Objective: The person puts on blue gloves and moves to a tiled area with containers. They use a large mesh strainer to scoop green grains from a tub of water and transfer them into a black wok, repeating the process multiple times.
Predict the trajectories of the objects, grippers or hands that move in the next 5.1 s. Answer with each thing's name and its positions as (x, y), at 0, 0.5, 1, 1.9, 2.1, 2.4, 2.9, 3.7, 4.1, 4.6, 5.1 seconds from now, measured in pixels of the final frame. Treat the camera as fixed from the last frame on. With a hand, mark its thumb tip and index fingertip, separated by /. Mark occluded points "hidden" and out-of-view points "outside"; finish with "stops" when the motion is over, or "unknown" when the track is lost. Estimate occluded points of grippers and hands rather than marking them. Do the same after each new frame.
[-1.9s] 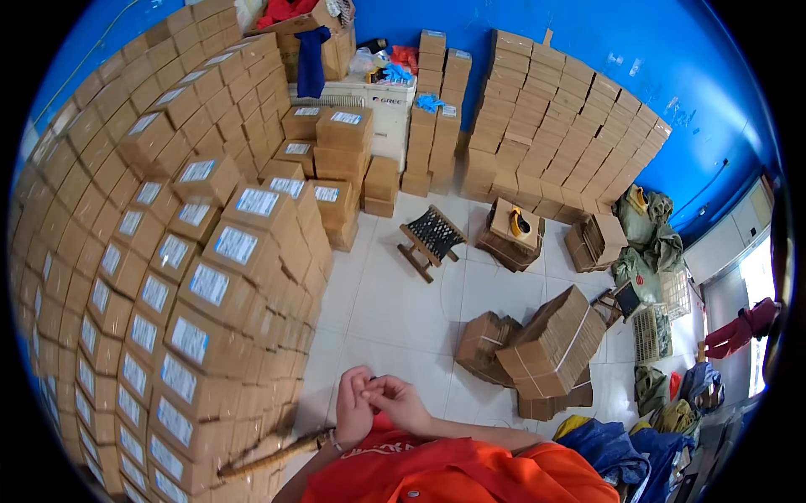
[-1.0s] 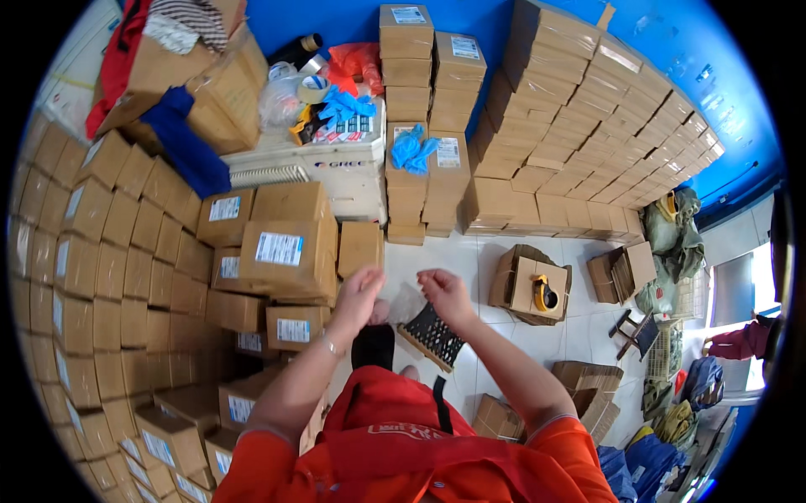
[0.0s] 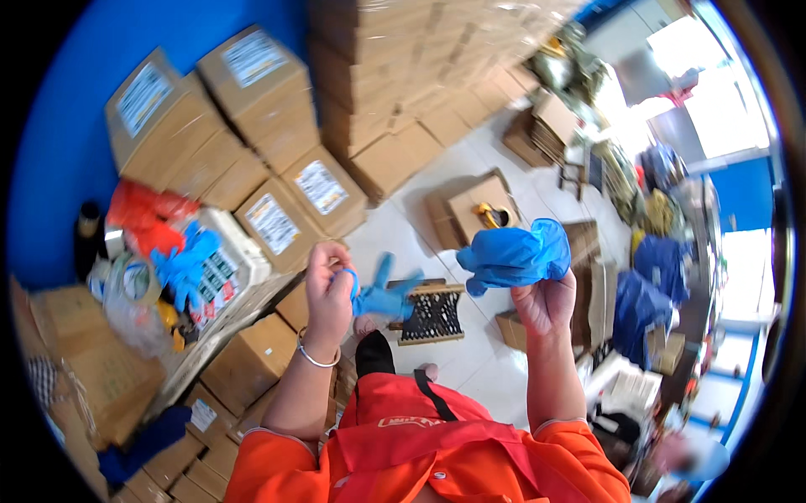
crumpled pair of blue gloves: (510, 255) (613, 387) (609, 432) (601, 439) (598, 416) (543, 361) (374, 255) (261, 216) stops
pair of blue rubber gloves: (184, 264) (184, 264) (184, 264) (184, 264) (184, 264) (184, 264) (184, 264) (190, 245) (197, 247) (214, 261) (535, 388)
left hand: (350, 272)/(348, 259) (596, 366)/(594, 364) (607, 443)/(612, 424) (564, 451)/(583, 454) (561, 435)/(574, 430) (451, 391)/(440, 358) (258, 239)/(249, 224) (177, 263)/(171, 251) (193, 267)/(187, 266) (204, 274)/(214, 251) (546, 387)/(550, 378)
right hand: (556, 253)/(538, 235) (627, 387)/(629, 369) (610, 427)/(610, 419) (630, 425)/(629, 426) (634, 394)/(634, 394) (603, 332)/(600, 330) (389, 228)/(377, 227) (340, 248)/(330, 229) (414, 290)/(410, 280) (460, 313)/(452, 303) (577, 391)/(576, 387)

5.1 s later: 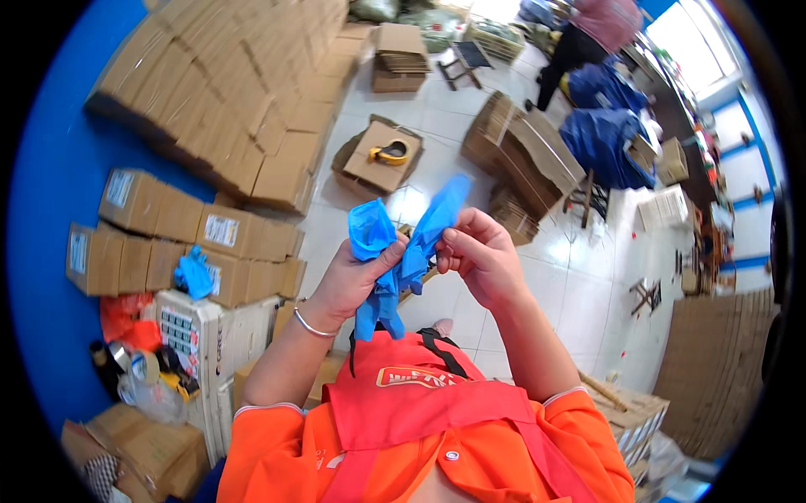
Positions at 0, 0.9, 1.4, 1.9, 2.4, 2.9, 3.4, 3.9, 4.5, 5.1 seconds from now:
pair of blue rubber gloves: (397, 258) (630, 283) (642, 232) (665, 233) (688, 265) (701, 279) (704, 303) (716, 321) (735, 342) (730, 379)
left hand: (399, 249)/(408, 239) (626, 268)/(622, 270) (646, 232)/(642, 233) (668, 231)/(665, 236) (685, 265)/(682, 267) (703, 279)/(698, 285) (701, 299)/(702, 302) (716, 322)/(713, 323) (737, 334)/(734, 337) (736, 365)/(735, 368)
right hand: (450, 232)/(448, 229) (628, 306)/(637, 301) (643, 246)/(645, 243) (665, 249)/(664, 248) (692, 274)/(691, 273) (702, 287)/(701, 287) (705, 308)/(703, 307) (715, 330)/(714, 331) (740, 347)/(739, 343) (734, 379)/(733, 378)

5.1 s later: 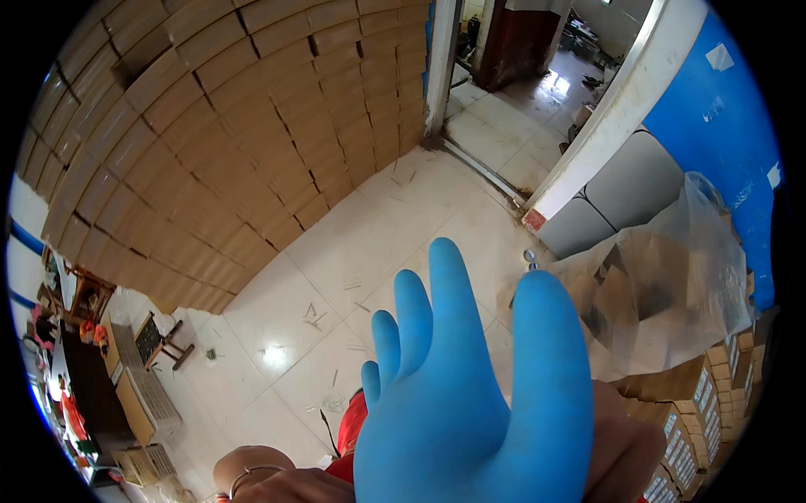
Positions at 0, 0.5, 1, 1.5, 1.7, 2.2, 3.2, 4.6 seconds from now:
pair of blue rubber gloves: (466, 415) (463, 124) (475, 86) (519, 75) (516, 70) (539, 56) (553, 46) (558, 21)
left hand: outside (376, 122)/(392, 129) (449, 83)/(461, 88) (473, 70)/(477, 74) (509, 68)/(512, 70) (543, 54)/(542, 56) (556, 46)/(556, 44) (568, 27)/(569, 26)
right hand: outside (477, 83)/(468, 85) (530, 64)/(529, 71) (538, 78)/(537, 79) (537, 75)/(535, 77) (548, 58)/(549, 59) (557, 48)/(555, 47) (559, 14)/(552, 16)

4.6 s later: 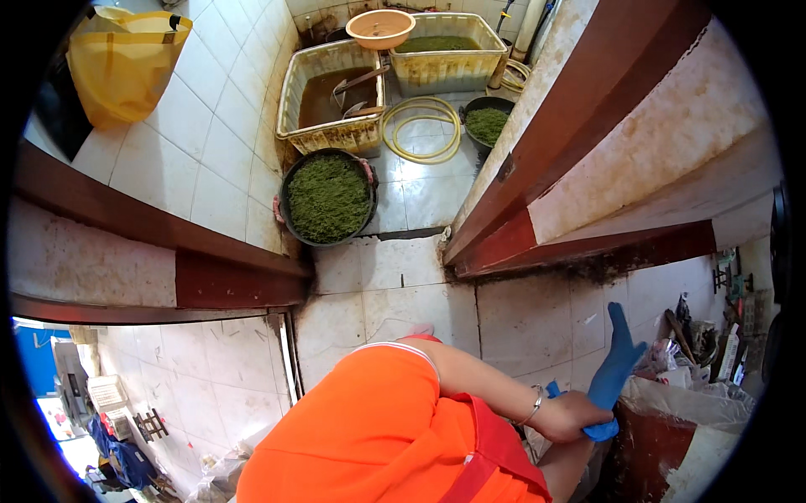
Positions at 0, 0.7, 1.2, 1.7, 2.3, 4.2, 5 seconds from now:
pair of blue rubber gloves: (613, 371) (637, 395) (603, 330) (631, 366) (674, 394) (721, 318) (727, 331)
left hand: (583, 434)/(601, 426) (591, 436)/(593, 435) (620, 333)/(617, 346) (626, 396)/(629, 383) (664, 384)/(667, 377) (726, 307)/(722, 312) (727, 333)/(725, 330)
right hand: (650, 352)/(638, 319) (698, 390)/(691, 331) (675, 433)/(667, 363) (642, 434)/(621, 390) (680, 414)/(681, 406) (722, 320)/(719, 319) (731, 326)/(727, 325)

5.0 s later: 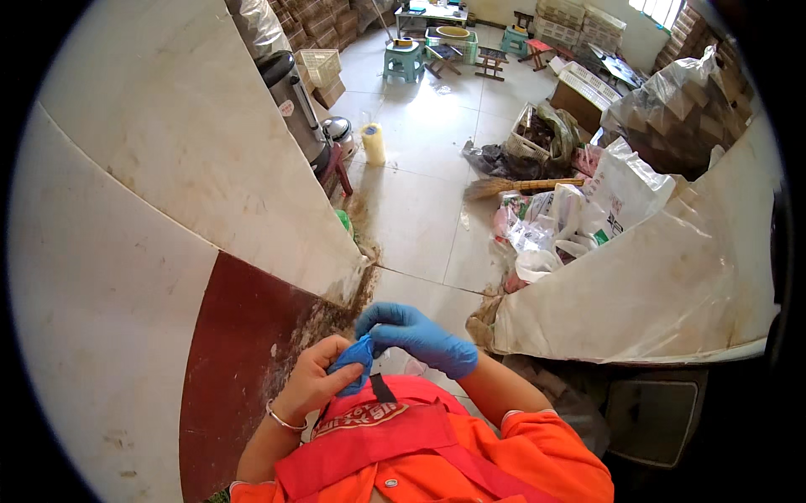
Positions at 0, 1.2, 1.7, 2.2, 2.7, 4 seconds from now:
pair of blue rubber gloves: (354, 363) (370, 455) (404, 427) (423, 308) (306, 336) outside
left hand: (358, 367)/(353, 361) outside outside (390, 367)/(373, 243) (284, 325)/(304, 318) outside
right hand: (368, 322)/(363, 329) (449, 490)/(424, 479) outside (436, 268)/(417, 265) (351, 297)/(349, 311) outside

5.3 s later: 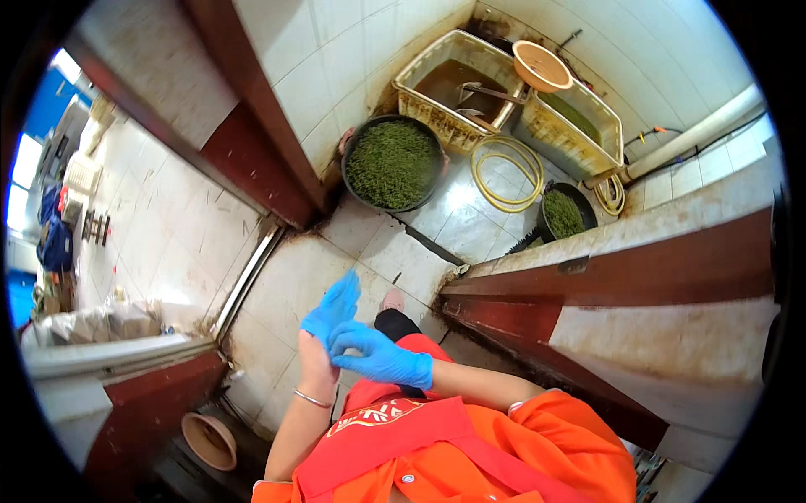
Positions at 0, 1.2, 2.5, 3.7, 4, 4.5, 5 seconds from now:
pair of blue rubber gloves: (332, 312) (422, 54) hidden hidden hidden hidden hidden
empty black wok: hidden (616, 288) (616, 288) (616, 288) (615, 288) (616, 291) (641, 274)
left hand: (332, 309)/(345, 290) (441, 37)/(452, 46) (478, 82)/(479, 78) (559, 133)/(557, 129) (565, 149)/(561, 149) (573, 155)/(564, 151) (602, 164)/(590, 158)
right hand: (341, 362)/(340, 356) (393, 89)/(402, 95) (514, 197)/(510, 202) (599, 254)/(604, 264) (597, 260)/(602, 272) (607, 272)/(606, 278) (630, 254)/(632, 257)

